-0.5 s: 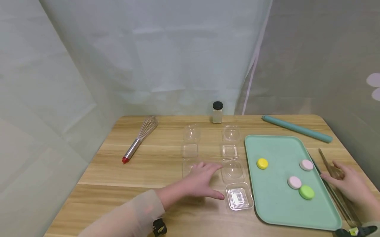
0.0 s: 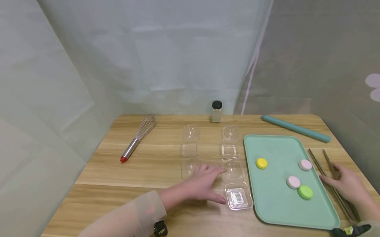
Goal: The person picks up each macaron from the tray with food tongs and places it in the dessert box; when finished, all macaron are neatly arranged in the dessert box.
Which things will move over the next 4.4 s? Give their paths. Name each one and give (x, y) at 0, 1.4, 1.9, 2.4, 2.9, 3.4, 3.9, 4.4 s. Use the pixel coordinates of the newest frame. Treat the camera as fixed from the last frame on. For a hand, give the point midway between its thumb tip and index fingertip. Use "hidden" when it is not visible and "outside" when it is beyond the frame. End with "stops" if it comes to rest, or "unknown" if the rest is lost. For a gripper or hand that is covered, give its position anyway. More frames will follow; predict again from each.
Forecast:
metal food tongs: (337, 187) (339, 181) (335, 178) (332, 182) (335, 189) (340, 197) (344, 200) (345, 201)
left hand: (220, 186) (226, 191) (227, 194) (231, 198) stops
right hand: (323, 168) (326, 170) (317, 171) (310, 177) (312, 187) (317, 196) (321, 199) (322, 201)

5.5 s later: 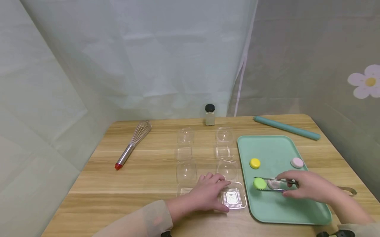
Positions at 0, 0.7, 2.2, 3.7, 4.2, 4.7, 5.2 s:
metal food tongs: (300, 186) (281, 188) (273, 189) (282, 189) (291, 187) (298, 186) (301, 185)
green macaron: (259, 184) (240, 190) (233, 196) stops
left hand: (224, 197) (223, 196) (223, 198) (222, 198) (219, 196) (200, 191) (191, 196)
right hand: (273, 189) (254, 193) (245, 198) (252, 194) (260, 190) (267, 187) (270, 185)

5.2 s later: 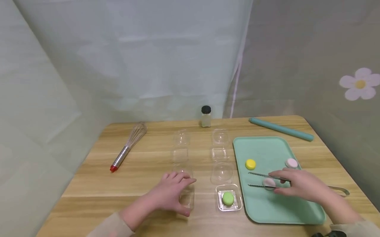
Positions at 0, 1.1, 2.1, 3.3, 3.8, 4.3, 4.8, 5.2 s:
metal food tongs: (296, 185) (315, 186) (309, 183) (263, 175) (237, 183) (225, 189) stops
pink macaron: (269, 184) (269, 184) (263, 180) (224, 179) (200, 190) (187, 196) stops
left hand: (187, 197) (179, 200) (176, 200) (175, 197) stops
right hand: (266, 185) (286, 188) (278, 186) (238, 181) (214, 190) (201, 195) stops

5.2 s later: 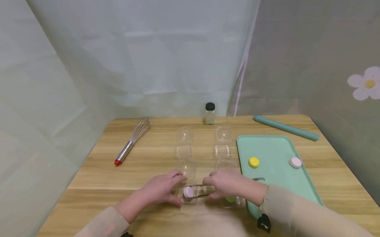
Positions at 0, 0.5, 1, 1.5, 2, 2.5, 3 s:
metal food tongs: (226, 186) (225, 187) (229, 186) (244, 175) (278, 162) (302, 160) (321, 165)
left hand: (178, 192) (178, 192) (178, 192) (178, 190) (190, 165) (205, 149) (212, 145)
right hand: (201, 193) (201, 193) (202, 192) (217, 176) (251, 163) (278, 160) (296, 164)

